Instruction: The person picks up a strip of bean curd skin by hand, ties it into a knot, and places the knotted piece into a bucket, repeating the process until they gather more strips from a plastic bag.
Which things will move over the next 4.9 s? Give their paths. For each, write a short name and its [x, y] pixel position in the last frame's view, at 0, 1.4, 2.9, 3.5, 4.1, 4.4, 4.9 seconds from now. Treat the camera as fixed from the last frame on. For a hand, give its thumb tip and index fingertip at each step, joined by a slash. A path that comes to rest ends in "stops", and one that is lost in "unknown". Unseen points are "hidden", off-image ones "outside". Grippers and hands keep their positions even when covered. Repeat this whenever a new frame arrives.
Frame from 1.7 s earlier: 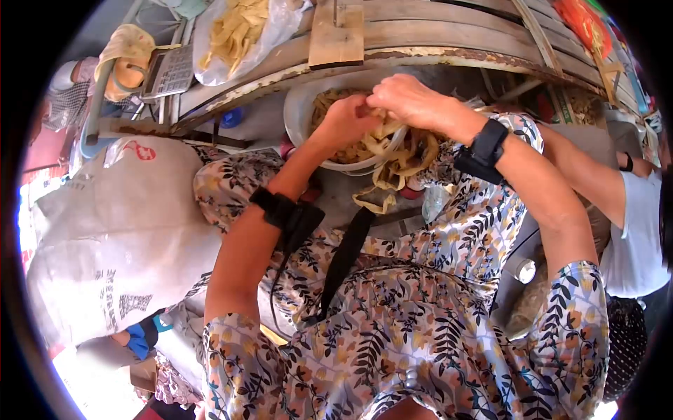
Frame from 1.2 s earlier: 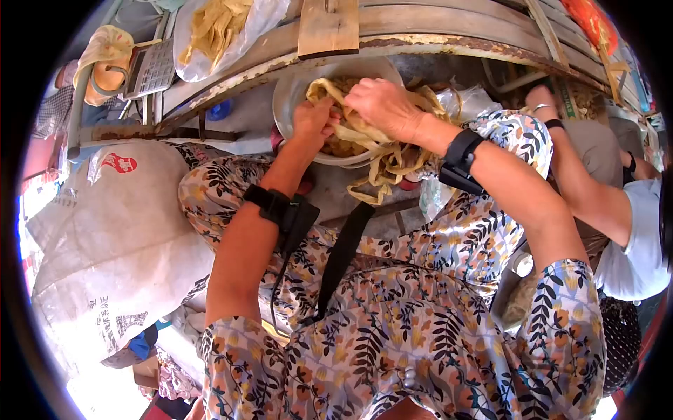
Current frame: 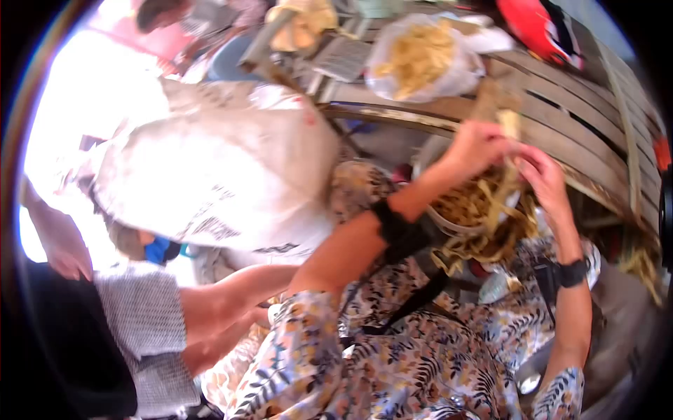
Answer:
long bean curd skin strip: [511, 157] [511, 181] [505, 165] [509, 195] [518, 165] [515, 176] [521, 90]
left hand: [512, 146]/[506, 153] [505, 159]/[516, 155] [495, 160]/[501, 154] [504, 165]/[497, 160] [504, 144]/[505, 152] [506, 158]/[502, 160] [501, 80]/[500, 79]
right hand: [517, 162]/[512, 149] [518, 162]/[510, 181] [516, 163]/[507, 158] [514, 156]/[508, 152] [521, 175]/[515, 178] [521, 187]/[519, 195] [528, 96]/[527, 105]

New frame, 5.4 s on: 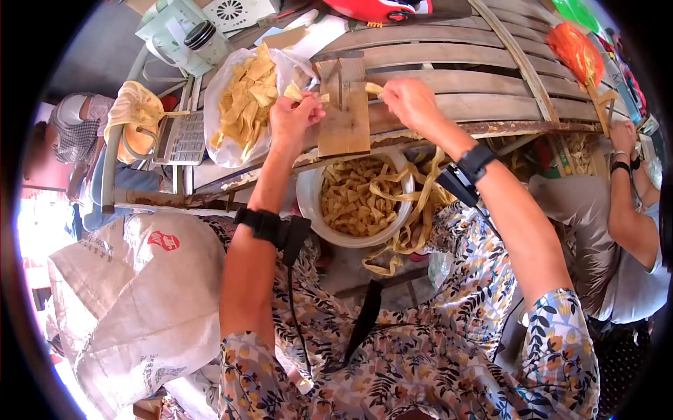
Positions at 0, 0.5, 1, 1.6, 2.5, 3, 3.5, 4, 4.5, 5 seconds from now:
long bean curd skin strip: [374, 89] [352, 129] [401, 155] [380, 155] [390, 151] [385, 161] [400, 141] [405, 136] [358, 153] [389, 163]
left hand: [313, 93]/[315, 96] [352, 132]/[382, 143] [379, 157]/[389, 148] [374, 155]/[373, 146] [331, 117]/[324, 138] [376, 150]/[380, 150] [334, 106]/[336, 107] [319, 95]/[318, 102] [358, 148]/[388, 167] [370, 160]/[383, 143]
right hand: [377, 89]/[383, 96] [357, 151]/[353, 160] [401, 141]/[399, 156] [387, 157]/[380, 153] [402, 160]/[394, 159] [388, 165]/[380, 163] [384, 117]/[379, 123] [371, 86]/[374, 95] [354, 156]/[348, 166] [398, 151]/[392, 163]

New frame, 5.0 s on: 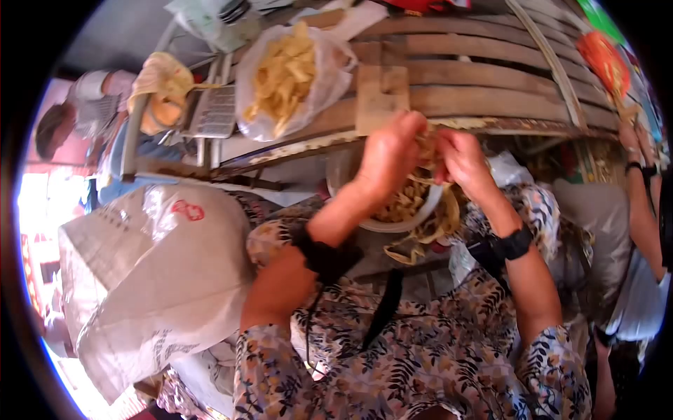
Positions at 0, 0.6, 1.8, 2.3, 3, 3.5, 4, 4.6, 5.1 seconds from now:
long bean curd skin strip: [429, 149] [421, 137] [430, 135] [413, 109] [415, 84] [448, 148] [456, 153] [432, 166] [435, 159]
wooden board with blade: [383, 88] [383, 88] [383, 88] [383, 88] [395, 98] [402, 102] stops
left hand: [411, 144]/[425, 128] [417, 145]/[420, 132] [402, 124]/[403, 123] [386, 91]/[381, 101] [377, 90]/[375, 93] [407, 126]/[409, 150] [464, 171]/[464, 171] [423, 156]/[428, 149] [430, 163]/[433, 151]
right hand: [438, 138]/[431, 149] [431, 136]/[421, 132] [436, 143]/[430, 144] [429, 114]/[421, 120] [422, 92]/[421, 102] [444, 100]/[433, 108] [462, 137]/[455, 145] [440, 159]/[434, 164] [442, 155]/[434, 149]

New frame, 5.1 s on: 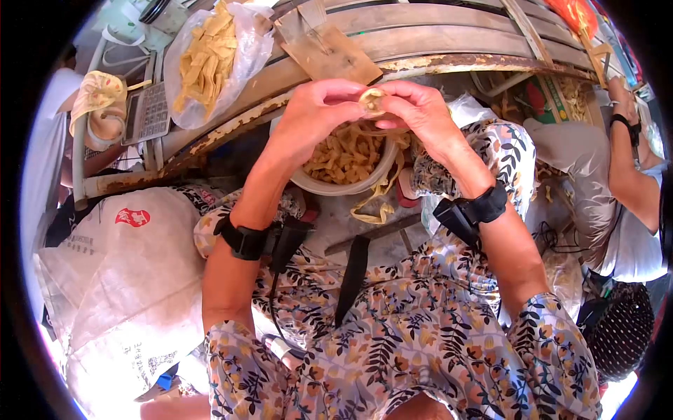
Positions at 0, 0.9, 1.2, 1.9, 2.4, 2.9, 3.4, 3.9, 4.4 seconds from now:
long bean curd skin strip: [372, 103] [371, 96] [380, 92] [369, 104] [404, 67] [415, 90] [403, 101] [387, 31] [408, 147]
left hand: [364, 107]/[368, 95] [373, 109]/[361, 104] [333, 65]/[317, 104] [360, 90]/[360, 93] [289, 27]/[291, 29] [300, 55]/[297, 55] [311, 81]/[306, 87] [379, 55]/[420, 85] [404, 147]/[407, 146]
right hand: [380, 97]/[370, 93] [364, 104]/[366, 94] [390, 101]/[386, 106] [378, 110]/[372, 117] [344, 16]/[345, 13] [358, 31]/[366, 38] [371, 52]/[372, 60] [391, 52]/[391, 50] [410, 118]/[414, 132]

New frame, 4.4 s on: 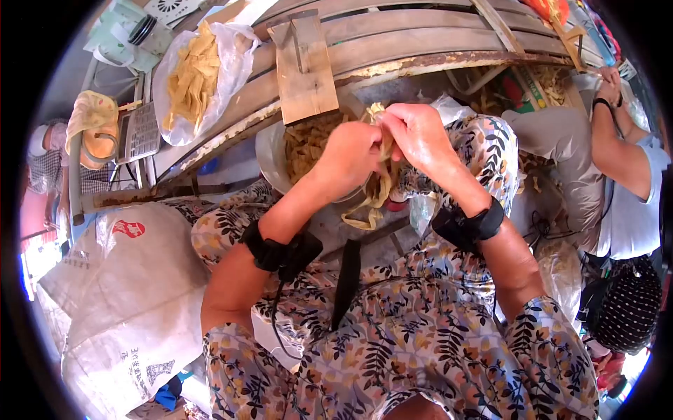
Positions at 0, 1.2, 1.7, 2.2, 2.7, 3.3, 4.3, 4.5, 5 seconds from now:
long bean curd skin strip: [385, 147] [372, 115] [395, 124] [376, 152] [345, 67] [378, 91] [383, 135] [382, 142] [373, 125]
left hand: [382, 147]/[384, 146] [369, 126]/[364, 123] [334, 84]/[323, 116] [372, 122]/[370, 112] [300, 65]/[303, 63] [289, 64]/[283, 77] [363, 136]/[370, 129] [366, 129]/[381, 114] [366, 124]/[366, 120]
right hand: [384, 118]/[390, 132] [379, 106]/[373, 113] [405, 137]/[406, 142] [368, 127]/[370, 140] [363, 73]/[366, 81] [350, 43]/[355, 48] [387, 115]/[393, 130] [383, 122]/[379, 142] [381, 128]/[376, 125]

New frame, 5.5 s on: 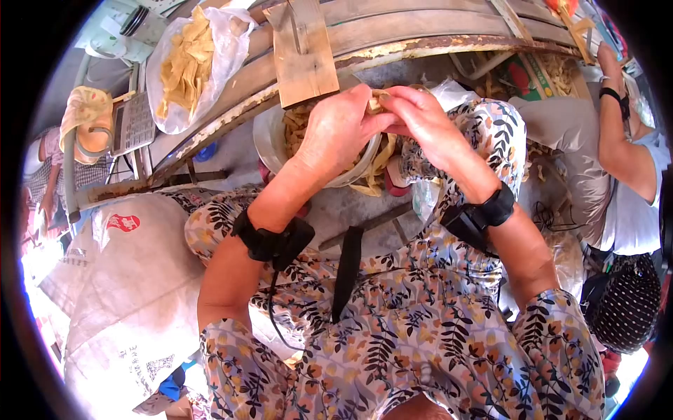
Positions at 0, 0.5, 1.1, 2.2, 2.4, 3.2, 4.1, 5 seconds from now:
long bean curd skin strip: [374, 103] [401, 102] [349, 64] [375, 39] [427, 8] [389, 129] [379, 110] [374, 107]
left hand: [381, 113]/[361, 107] [339, 65]/[331, 96] [311, 57]/[315, 58] [366, 72]/[410, 121] [383, 26]/[435, 60] [368, 115]/[389, 102] [386, 125]/[374, 119] [357, 94]/[357, 96]
right hand: [390, 92]/[377, 98] [415, 119]/[412, 122] [370, 70]/[368, 81] [375, 19]/[368, 31] outside [393, 111]/[385, 127] [383, 101]/[380, 100] [388, 117]/[389, 126]

